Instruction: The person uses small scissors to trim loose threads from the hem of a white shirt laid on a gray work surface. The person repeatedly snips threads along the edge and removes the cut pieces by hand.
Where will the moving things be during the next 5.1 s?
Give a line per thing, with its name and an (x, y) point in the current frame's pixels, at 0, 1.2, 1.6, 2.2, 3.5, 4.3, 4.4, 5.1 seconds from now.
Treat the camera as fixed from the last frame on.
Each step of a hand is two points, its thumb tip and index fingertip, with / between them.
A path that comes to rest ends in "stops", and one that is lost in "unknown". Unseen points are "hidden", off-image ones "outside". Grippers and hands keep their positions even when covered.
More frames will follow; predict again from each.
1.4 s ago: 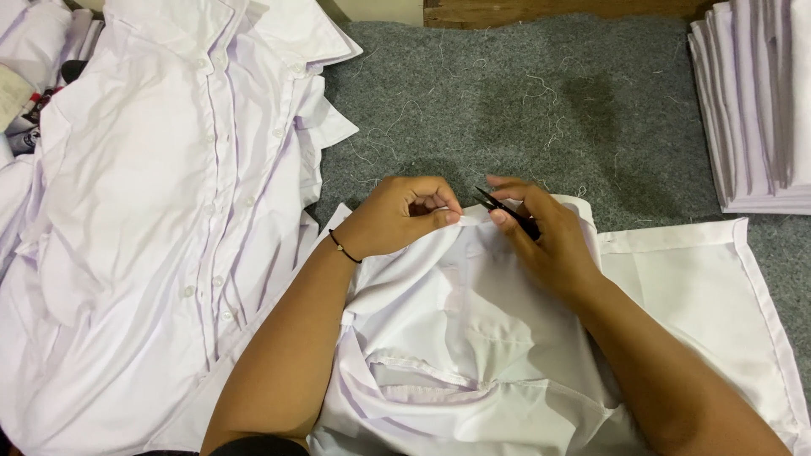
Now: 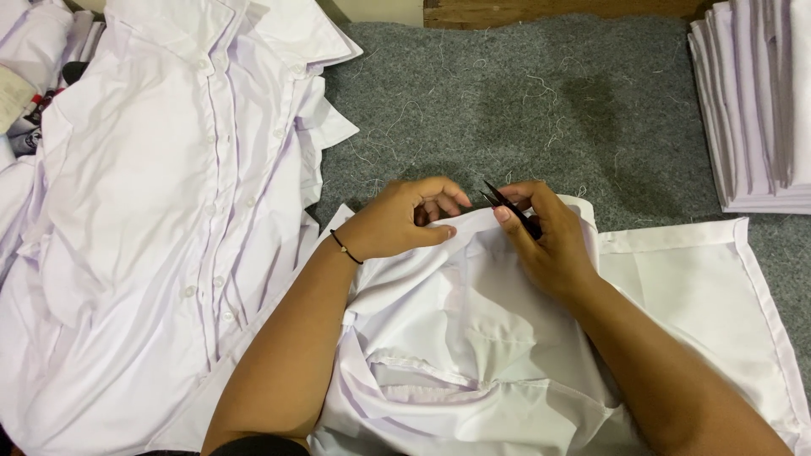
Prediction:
black and pink thread scissors: (512, 208) (518, 199) (592, 195) (601, 212) (643, 222) (645, 229) (635, 234) (581, 192)
white shirt with chest pocket: (507, 339) (510, 338) (534, 368) (525, 368) (554, 366) (558, 375) (551, 379) (514, 357)
left hand: (450, 233)/(464, 204) (455, 223)/(456, 219) (429, 231)/(436, 218) (391, 247)/(393, 239) (503, 219)/(503, 210) (469, 231)/(464, 230) (461, 246)/(454, 241) (496, 219)/(500, 194)
right hand: (506, 205)/(506, 191) (517, 199)/(513, 192) (551, 203)/(569, 195) (576, 229)/(589, 216) (601, 220)/(631, 223) (597, 234)/(626, 231) (594, 239)/(615, 235) (578, 199)/(587, 191)

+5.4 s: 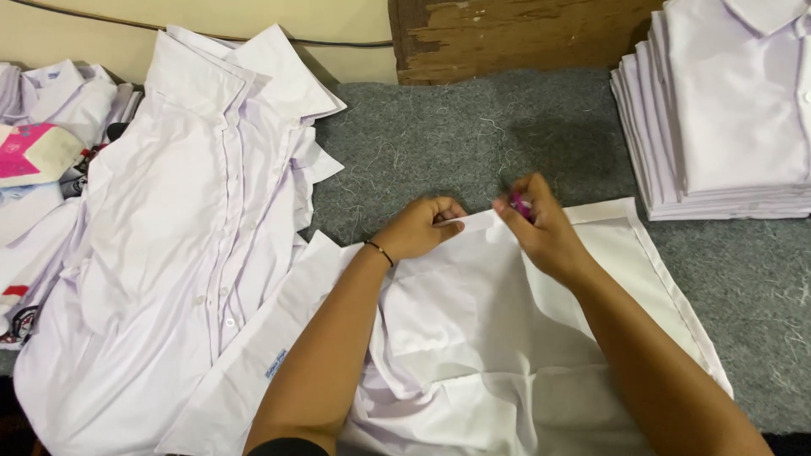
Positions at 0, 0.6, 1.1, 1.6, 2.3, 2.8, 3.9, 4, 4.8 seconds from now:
black and pink thread scissors: (521, 206) (496, 235) (496, 235) stops
white shirt with chest pocket: (488, 345) (490, 318) stops
left hand: (462, 229)/(464, 222) (464, 225)/(466, 219) (464, 221)/(466, 221) (463, 218)/(466, 219) (460, 219)/(467, 223) (461, 213)/(468, 214) stops
right hand: (501, 204)/(512, 200) (493, 233)/(494, 243) stops

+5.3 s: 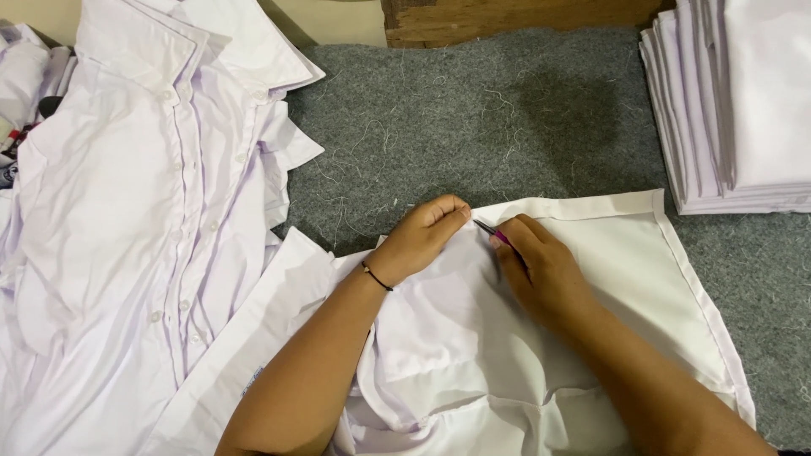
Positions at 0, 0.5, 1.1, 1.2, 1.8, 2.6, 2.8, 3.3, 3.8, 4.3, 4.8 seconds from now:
black and pink thread scissors: (501, 238) (501, 237) (505, 234) (505, 236) (512, 240) (512, 242) (513, 243) (530, 231) (523, 242) (515, 241) (512, 244)
left hand: (462, 214)/(473, 222) (465, 212)/(475, 220) (471, 220)/(476, 221) (472, 219)/(476, 221) (473, 223)/(477, 221) (472, 225)/(473, 223) (470, 225)/(471, 225) (471, 229)/(476, 207) (480, 239)/(480, 211) stops
right hand: (499, 242)/(499, 245) (502, 244)/(500, 246) (504, 233)/(502, 248) (504, 231)/(498, 246) (493, 246)/(505, 233) (502, 245)/(508, 233) (504, 244)/(509, 230) (509, 231)/(519, 208) (494, 245)/(500, 232) (492, 238)/(495, 232) (503, 245)/(502, 237)

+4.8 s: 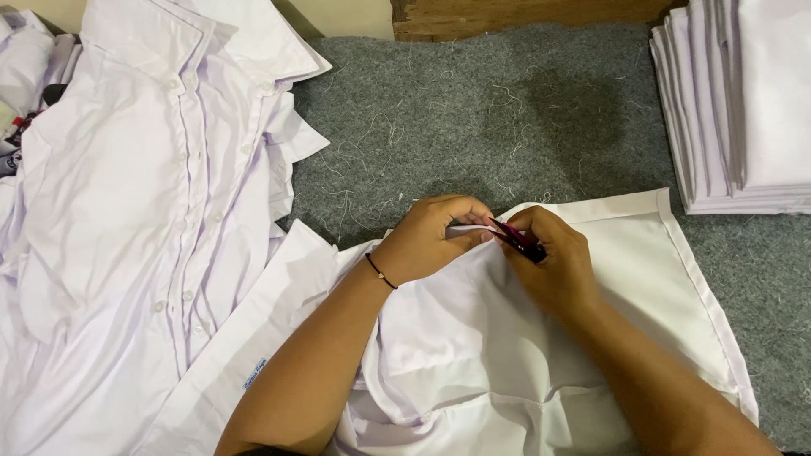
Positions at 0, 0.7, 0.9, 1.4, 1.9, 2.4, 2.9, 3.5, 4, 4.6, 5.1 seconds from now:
black and pink thread scissors: (518, 241) (526, 234) (524, 235) (514, 239) (522, 236) (530, 234) (527, 235) (530, 236) (531, 235) (536, 232) (529, 235)
right hand: (510, 241)/(508, 233) (515, 230)/(515, 227) (506, 232)/(508, 224) (506, 239)/(502, 228) (506, 232)/(508, 227) (509, 234)/(512, 212) (508, 238)/(509, 226) stops

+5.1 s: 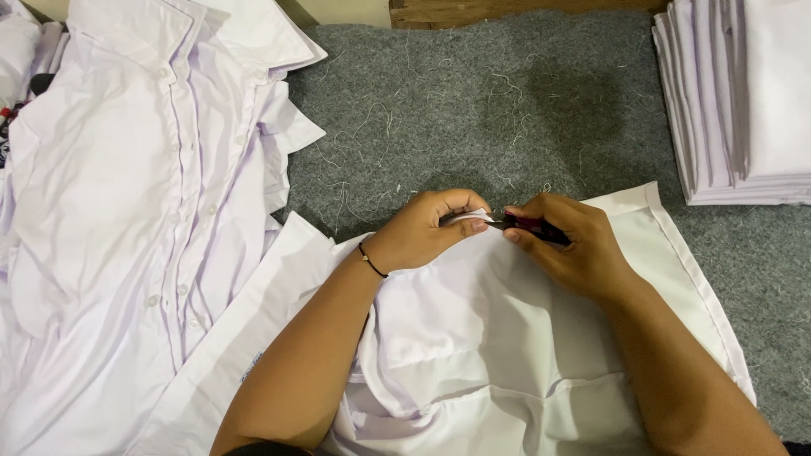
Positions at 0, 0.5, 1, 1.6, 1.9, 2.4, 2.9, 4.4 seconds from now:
black and pink thread scissors: (530, 227) (531, 227) (584, 177) (591, 193) (631, 179) (585, 220) (575, 224) (571, 220)
left hand: (487, 220)/(490, 222) (487, 223)/(490, 223) (482, 215)/(498, 199) (478, 219)/(505, 206) (464, 220)/(495, 213) (509, 250)/(524, 219) (517, 243)/(511, 232) (515, 233)/(517, 238)
right hand: (508, 227)/(515, 216) (511, 230)/(519, 222) (571, 181)/(568, 168) (563, 199)/(580, 206) (584, 195)/(612, 185) (548, 230)/(568, 222) (543, 232)/(558, 218) (543, 223)/(550, 211)

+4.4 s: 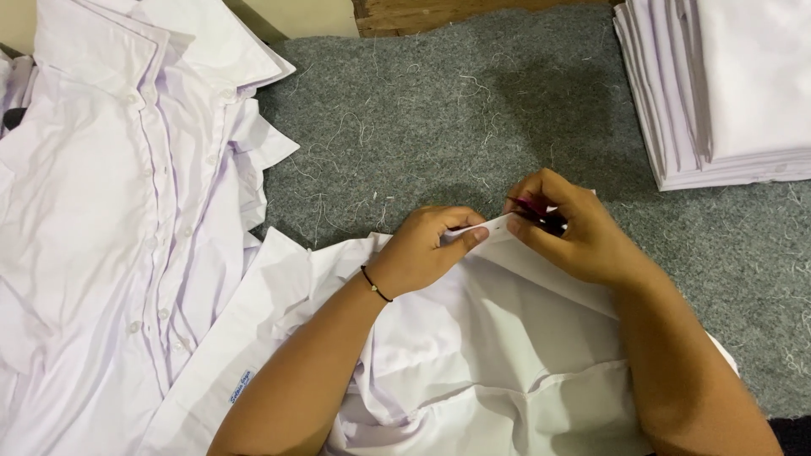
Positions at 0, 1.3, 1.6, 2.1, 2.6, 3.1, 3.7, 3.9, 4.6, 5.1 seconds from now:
black and pink thread scissors: (539, 215) (541, 221) (538, 224) (536, 204) (630, 143) (433, 236) (376, 249) stops
white shirt with chest pocket: (488, 346) (488, 346) (488, 346) (490, 347) (488, 351) (489, 355) (468, 342) (460, 341) stops
left hand: (487, 232)/(490, 237) (479, 229)/(490, 233) (478, 227)/(488, 232) (477, 229)/(492, 225) (334, 277)/(330, 236) (338, 232)/(346, 215) (340, 228)/(346, 237) stops
right hand: (512, 220)/(518, 207) (519, 242)/(517, 220) (518, 250)/(513, 218) (524, 211)/(521, 201) (603, 151)/(633, 134) (415, 248)/(413, 223) (369, 258)/(364, 236) (371, 252)/(365, 229) stops

